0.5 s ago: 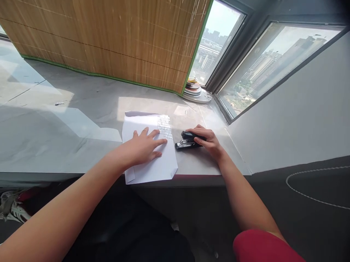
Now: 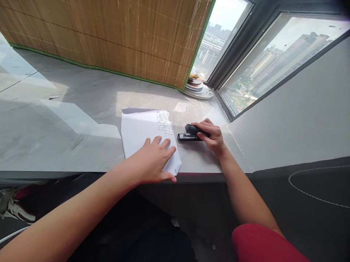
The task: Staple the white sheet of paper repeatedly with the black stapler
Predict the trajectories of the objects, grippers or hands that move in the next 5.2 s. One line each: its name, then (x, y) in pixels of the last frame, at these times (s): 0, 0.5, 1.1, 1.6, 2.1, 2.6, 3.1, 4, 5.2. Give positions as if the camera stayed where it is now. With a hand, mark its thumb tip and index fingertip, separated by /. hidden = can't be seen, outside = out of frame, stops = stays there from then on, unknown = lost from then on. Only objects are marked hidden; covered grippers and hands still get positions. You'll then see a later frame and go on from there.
white sheet of paper: (149, 142) (150, 136) (152, 146) (161, 154) stops
black stapler: (192, 133) (192, 138) (190, 135) (187, 132) (185, 132) (184, 132) (183, 134) (191, 127) (191, 127)
left hand: (176, 177)/(173, 155) (173, 153)/(173, 155) (175, 148)/(177, 142) (173, 164)/(179, 150) (172, 163)/(178, 142) (172, 162)/(177, 143) (172, 162)/(177, 143) (170, 161)/(175, 141) (170, 160)/(172, 139)
right hand: (197, 133)/(190, 125) (192, 138)/(184, 130) (191, 134)/(183, 127) (189, 133)/(181, 122) (186, 133)/(177, 124) (185, 134)/(175, 125) (185, 135)/(171, 127) (194, 129)/(186, 116) (193, 129)/(186, 115)

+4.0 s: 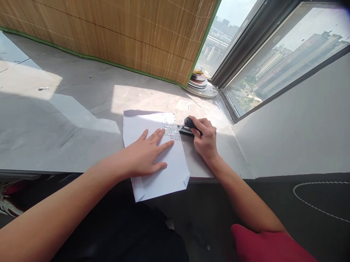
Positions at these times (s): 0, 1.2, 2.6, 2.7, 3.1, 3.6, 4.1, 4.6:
white sheet of paper: (155, 154) (155, 154) (187, 150) (192, 148) (194, 147) (166, 142) (114, 137) (152, 144)
black stapler: (191, 127) (191, 127) (187, 124) (192, 123) (195, 127) (164, 117) (116, 111) (146, 113)
left hand: (166, 164)/(173, 142) (166, 162)/(170, 140) (121, 102)/(122, 114) (123, 102)/(124, 114) (109, 95)/(118, 107) (174, 150)/(154, 165) (184, 169)/(162, 180) (156, 141)/(138, 159)
right hand: (194, 129)/(186, 115) (193, 130)/(186, 114) (186, 130)/(187, 123) (191, 129)/(193, 122) (207, 113)/(204, 111) (159, 111)/(157, 101) (110, 102)/(108, 93) (145, 113)/(141, 110)

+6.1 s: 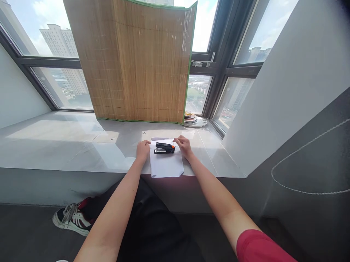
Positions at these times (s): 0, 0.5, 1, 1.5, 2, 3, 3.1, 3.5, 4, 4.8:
small strip of staples: hidden hidden hidden hidden (142, 145) (186, 136) stops
left hand: (147, 145)/(151, 144) (145, 143)/(149, 145) (139, 140)/(144, 138) (145, 142)/(151, 139) (128, 135)/(143, 132) (137, 138)/(137, 138) (141, 139)/(140, 137) (147, 137)/(146, 138) (141, 135)/(138, 132) (148, 135)/(146, 139)
right hand: (175, 139)/(173, 143) (174, 144)/(182, 149) (164, 151)/(163, 147) (166, 149)/(161, 149) (163, 151)/(165, 146) (188, 138)/(187, 141) (188, 138)/(186, 141) (188, 138)/(186, 137) (182, 137)/(181, 134) (164, 152)/(161, 145)

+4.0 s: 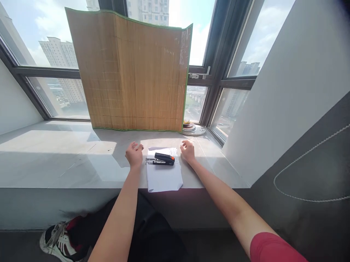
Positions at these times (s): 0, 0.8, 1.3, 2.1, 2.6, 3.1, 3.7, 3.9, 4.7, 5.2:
left hand: (141, 144)/(137, 141) (148, 145)/(146, 148) (155, 153)/(153, 153) (155, 158)/(156, 158) (157, 160)/(157, 159) (154, 156)/(157, 156) (153, 158)/(156, 155) (155, 159)/(157, 159) (153, 160)/(156, 157) (162, 164)/(161, 156)
right hand: (183, 145)/(181, 142) (165, 162)/(161, 154) (166, 161)/(164, 156) stops

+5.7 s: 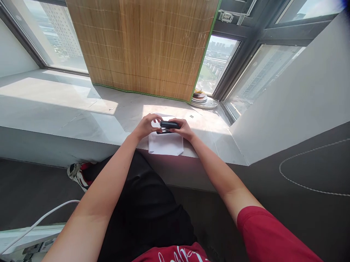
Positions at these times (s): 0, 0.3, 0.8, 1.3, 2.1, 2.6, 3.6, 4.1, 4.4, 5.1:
black stapler: (168, 127) (179, 116) (199, 126) (193, 129) (188, 127) (186, 128) (186, 128) (185, 130) (187, 129) (191, 123)
left hand: (161, 131)/(162, 122) (159, 124)/(161, 124) (173, 140)/(173, 133) (173, 141)/(175, 135) (179, 146)/(183, 136) (178, 145)/(180, 135) (178, 145)/(180, 136) (179, 145)/(181, 135) (178, 145)/(180, 136) (177, 144)/(178, 134)
right hand: (169, 130)/(167, 123) (177, 118)/(178, 113) (198, 128)/(198, 122) (191, 131)/(189, 126) (187, 128)/(181, 119) (186, 128)/(180, 121) (185, 129)/(178, 122) (185, 130)/(176, 125) (186, 128)/(178, 123) (192, 125)/(189, 114)

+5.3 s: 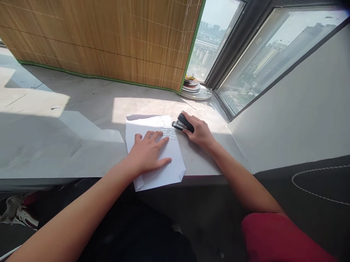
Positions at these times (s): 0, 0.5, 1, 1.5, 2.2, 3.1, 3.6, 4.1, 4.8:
white sheet of paper: (155, 151) (155, 149) (186, 144) (184, 143) (128, 136) (163, 147) stops
black stapler: (184, 124) (149, 126) (183, 128) (184, 131) (130, 122) (162, 131) (161, 130) (160, 133) (160, 133)
left hand: (169, 157)/(168, 140) (128, 118)/(129, 118) (120, 115)/(119, 121) (129, 116)/(132, 131) (135, 138)/(141, 147) (136, 134)/(137, 130) (135, 133)/(138, 129) (140, 136)/(148, 129) (135, 117)/(142, 127)
right hand: (184, 130)/(181, 112) (151, 133)/(147, 113) (184, 133)/(185, 118) (172, 118)/(170, 112) (120, 111)/(122, 99) (171, 106)/(164, 110) (162, 134)/(159, 125) (178, 120)/(174, 131) (178, 125)/(185, 135)

